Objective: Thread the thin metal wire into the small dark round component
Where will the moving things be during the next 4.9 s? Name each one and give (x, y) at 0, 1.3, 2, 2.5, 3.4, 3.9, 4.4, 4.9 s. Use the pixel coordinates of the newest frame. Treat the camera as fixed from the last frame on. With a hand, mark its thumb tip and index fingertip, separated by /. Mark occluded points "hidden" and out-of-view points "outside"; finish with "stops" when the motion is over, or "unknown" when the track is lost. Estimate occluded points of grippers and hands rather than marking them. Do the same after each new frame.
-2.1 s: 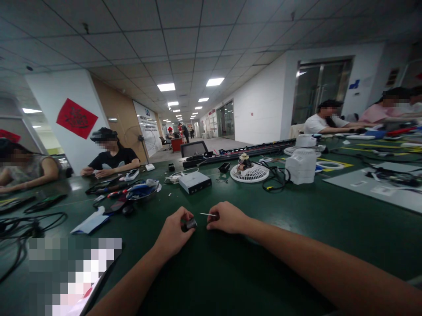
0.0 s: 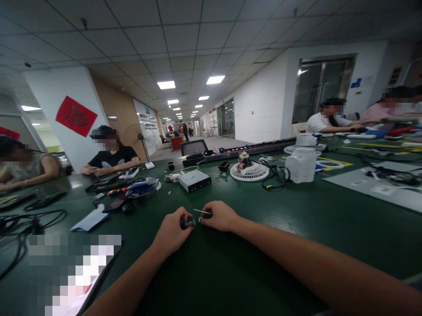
small dark cylindrical component: (188, 223) (193, 224) (194, 225) (195, 228) (194, 227) (198, 225) (197, 224) (192, 222)
thin metal wire tool with dark handle: (202, 212) (205, 210) (206, 212) (207, 215) (206, 220) (209, 216) (206, 216) (206, 209)
left hand: (192, 226)/(187, 224) (199, 230)/(189, 226) (198, 232)/(189, 227) (201, 237)/(192, 230) (201, 235)/(190, 230) (205, 227)/(194, 228) (203, 232)/(197, 228) (194, 227)/(196, 217)

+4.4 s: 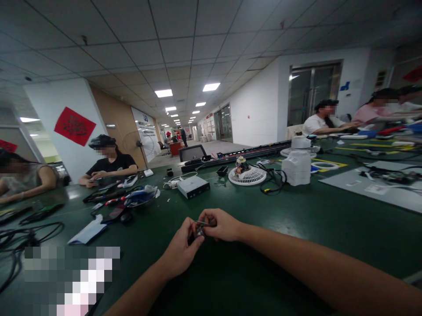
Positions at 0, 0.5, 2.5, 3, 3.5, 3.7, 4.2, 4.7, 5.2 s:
small dark cylindrical component: (197, 232) (191, 229) (168, 222) (168, 222) (164, 220) (170, 210) (188, 218) (190, 222) (190, 224)
thin metal wire tool with dark handle: (206, 223) (205, 216) hidden hidden (291, 207) (219, 186) (204, 211) (205, 215) (206, 218)
left hand: (203, 240)/(197, 236) (194, 235)/(196, 224) unknown
right hand: (201, 233)/(199, 226) (207, 224)/(203, 220) unknown

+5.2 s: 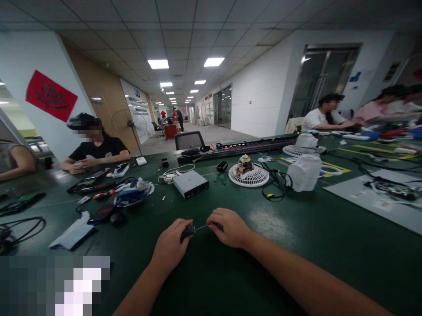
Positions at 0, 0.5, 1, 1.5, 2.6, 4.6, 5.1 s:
small dark cylindrical component: (188, 232) (190, 231) (191, 232) (186, 229) (192, 233) (182, 224) (183, 227)
thin metal wire tool with dark handle: (205, 226) (205, 225) (204, 223) (206, 224) (206, 225) hidden (199, 218)
left hand: (190, 235)/(194, 222) (190, 236)/(194, 222) (191, 236)/(196, 223) (187, 232)/(189, 221) (195, 238)/(197, 226) (188, 225)/(184, 217) unknown
right hand: (212, 225)/(209, 227) (212, 224)/(210, 226) (210, 222)/(207, 225) (202, 232)/(208, 226) (200, 230)/(198, 228) unknown

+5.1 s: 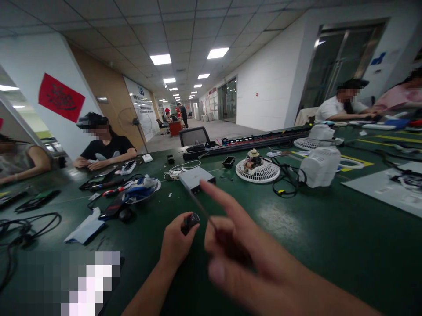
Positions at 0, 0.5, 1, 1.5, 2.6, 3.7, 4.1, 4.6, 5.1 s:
small dark cylindrical component: (190, 224) (192, 226) (196, 229) (195, 229) (195, 227) (200, 227) (201, 230) (206, 230) (192, 225)
thin metal wire tool with dark handle: (207, 216) (211, 218) (210, 219) (210, 221) (212, 220) (208, 211) (209, 211) (210, 218) (214, 209)
right hand: (215, 247)/(198, 217) (220, 217)/(214, 218) (218, 218)/(214, 220) (218, 220)/(213, 221) (218, 219)/(218, 221) (209, 221)/(206, 220) (207, 228)/(210, 225) (209, 227)/(213, 228) (222, 214)/(217, 213)

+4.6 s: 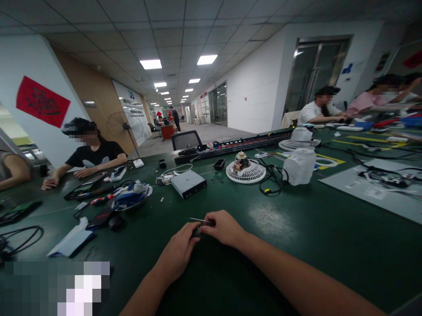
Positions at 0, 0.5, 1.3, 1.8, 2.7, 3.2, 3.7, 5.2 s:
small dark cylindrical component: (197, 232) (184, 228) (190, 234) (184, 229) (191, 230) (190, 230) (190, 236) (189, 235)
thin metal wire tool with dark handle: (201, 220) (205, 211) (204, 224) (204, 210) (197, 219) (197, 222) (199, 227) (203, 229)
left hand: (198, 238)/(203, 224) (190, 231)/(188, 222) (195, 237)/(197, 227) (188, 231)/(187, 219) (194, 236)/(187, 236) (193, 236)/(184, 238) stops
right hand: (200, 229)/(204, 229) (212, 215)/(208, 214) (211, 224)/(206, 226) (204, 217)/(208, 218) (197, 227)/(197, 225) (197, 228)/(197, 227) (196, 234)/(201, 229) (209, 230)/(207, 230)

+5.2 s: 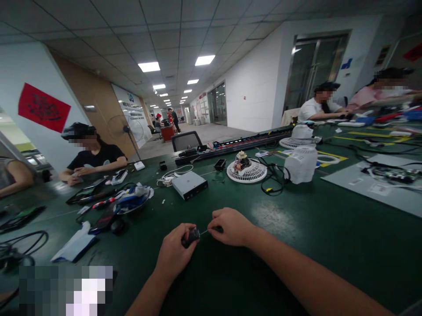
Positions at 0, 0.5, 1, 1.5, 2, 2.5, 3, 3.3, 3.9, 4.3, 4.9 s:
thin metal wire tool with dark handle: (206, 231) (205, 232) (209, 217) (206, 219) (201, 223) (202, 224) (206, 217) (204, 217) (203, 222) (205, 223) (207, 229)
left hand: (195, 240)/(187, 242) (195, 240)/(188, 241) (192, 236)/(186, 240) (193, 237)/(186, 240) (200, 242)/(191, 245) (200, 245)/(195, 250) (199, 243)/(192, 251) (198, 240)/(191, 248) (192, 237)/(188, 240) (195, 238)/(189, 242) (196, 240)/(192, 243)
right hand: (211, 231)/(210, 232) (210, 232)/(209, 233) (210, 224)/(215, 224) (210, 227)/(208, 226) (205, 235)/(201, 232) (201, 241)/(202, 233) (202, 237)/(205, 234) (200, 233)/(202, 229) (211, 222)/(205, 221) (213, 223)/(207, 223) (213, 228)/(209, 228)

